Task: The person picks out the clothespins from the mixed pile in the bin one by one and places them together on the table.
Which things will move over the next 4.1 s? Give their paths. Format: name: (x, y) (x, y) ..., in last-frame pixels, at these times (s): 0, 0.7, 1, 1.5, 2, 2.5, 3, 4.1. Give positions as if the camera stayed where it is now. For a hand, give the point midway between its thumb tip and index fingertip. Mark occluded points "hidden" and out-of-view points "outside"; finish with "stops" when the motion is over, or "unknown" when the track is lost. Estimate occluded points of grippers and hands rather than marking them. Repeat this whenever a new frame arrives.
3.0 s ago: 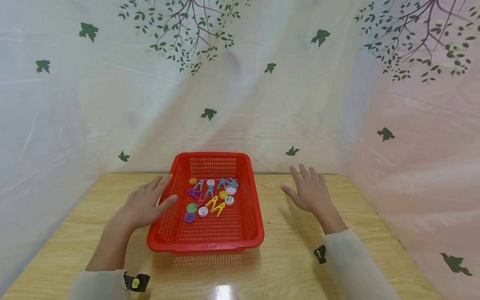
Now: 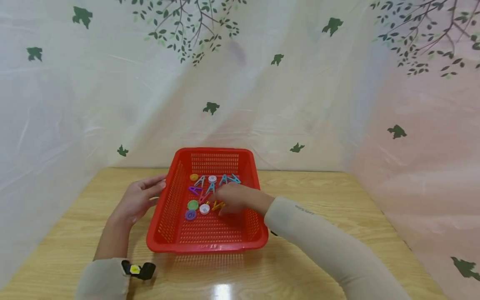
right hand: (214, 210) (214, 211) (215, 207) (212, 197) (215, 197) (215, 200) (218, 201) (217, 208)

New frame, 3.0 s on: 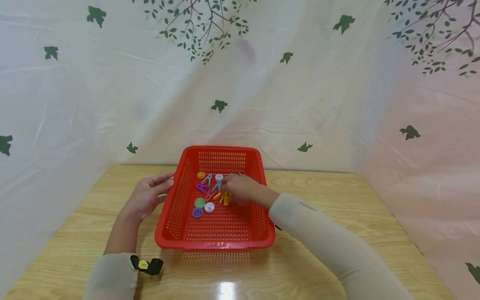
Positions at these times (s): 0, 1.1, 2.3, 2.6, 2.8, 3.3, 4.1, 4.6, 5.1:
yellow clothespin: (226, 199) (222, 206) (220, 204) (219, 202) (220, 199) (224, 192) (241, 173) (260, 169) (280, 170)
right hand: (225, 199) (223, 206) (221, 206) (221, 204) (222, 201) (226, 194) (242, 175) (260, 171) (278, 173)

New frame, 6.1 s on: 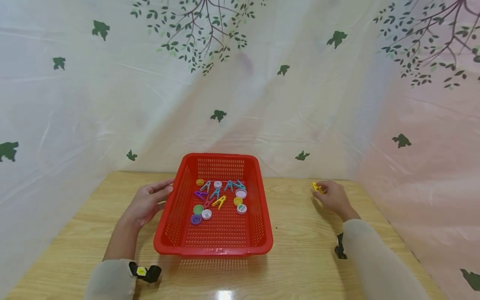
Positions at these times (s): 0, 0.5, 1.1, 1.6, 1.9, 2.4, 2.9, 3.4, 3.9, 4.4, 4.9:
yellow clothespin: (317, 187) (326, 192) (326, 193) stops
right hand: (315, 189) (324, 194) (326, 195) (327, 195) (329, 192) (320, 179) (299, 169) (278, 167) (262, 171) (245, 177) (228, 189)

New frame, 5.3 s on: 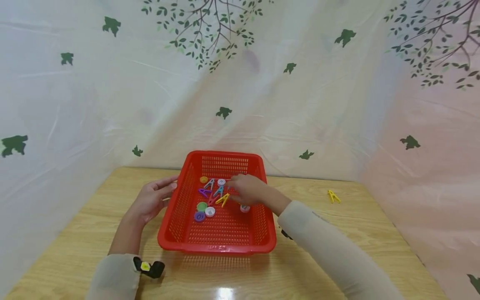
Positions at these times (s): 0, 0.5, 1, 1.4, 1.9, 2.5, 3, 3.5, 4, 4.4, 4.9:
yellow clothespin: (223, 199) (223, 199) (223, 199) (225, 202) (224, 204) (224, 205) (221, 201) (221, 194) (229, 186) (240, 181) (261, 178)
right hand: (227, 195) (223, 204) (223, 209) (223, 208) (224, 207) (224, 207) (221, 204) (222, 197) (230, 189) (242, 183) (260, 181)

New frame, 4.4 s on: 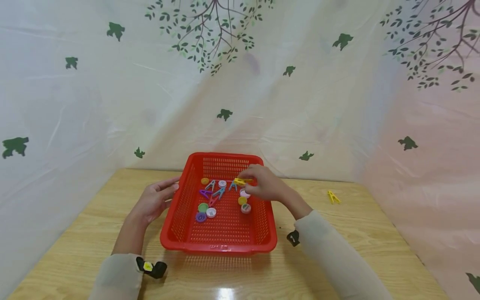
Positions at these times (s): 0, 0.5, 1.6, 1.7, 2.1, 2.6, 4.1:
yellow clothespin: (241, 182) (261, 178) (311, 187) (313, 187) (318, 187) (319, 193) (320, 198)
right hand: (242, 183) (261, 182) (310, 188) (312, 188) (317, 189) stops

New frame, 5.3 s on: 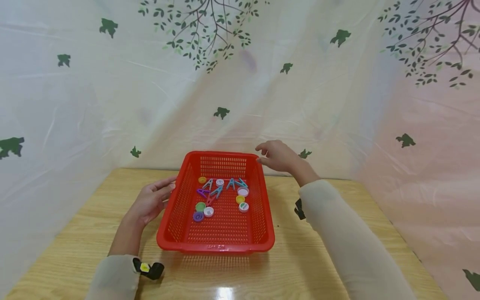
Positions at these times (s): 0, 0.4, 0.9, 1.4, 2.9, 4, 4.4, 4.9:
purple clothespin: (203, 193) (203, 193) (203, 193) (203, 193) (203, 193) (205, 196) (206, 196) (210, 202)
grey clothespin: (208, 184) (208, 184) (208, 184) (208, 184) (208, 184) hidden hidden (214, 195)
right hand: (257, 157) (242, 154) (226, 160) (216, 170) (206, 196) (205, 194) (209, 198) (213, 198)

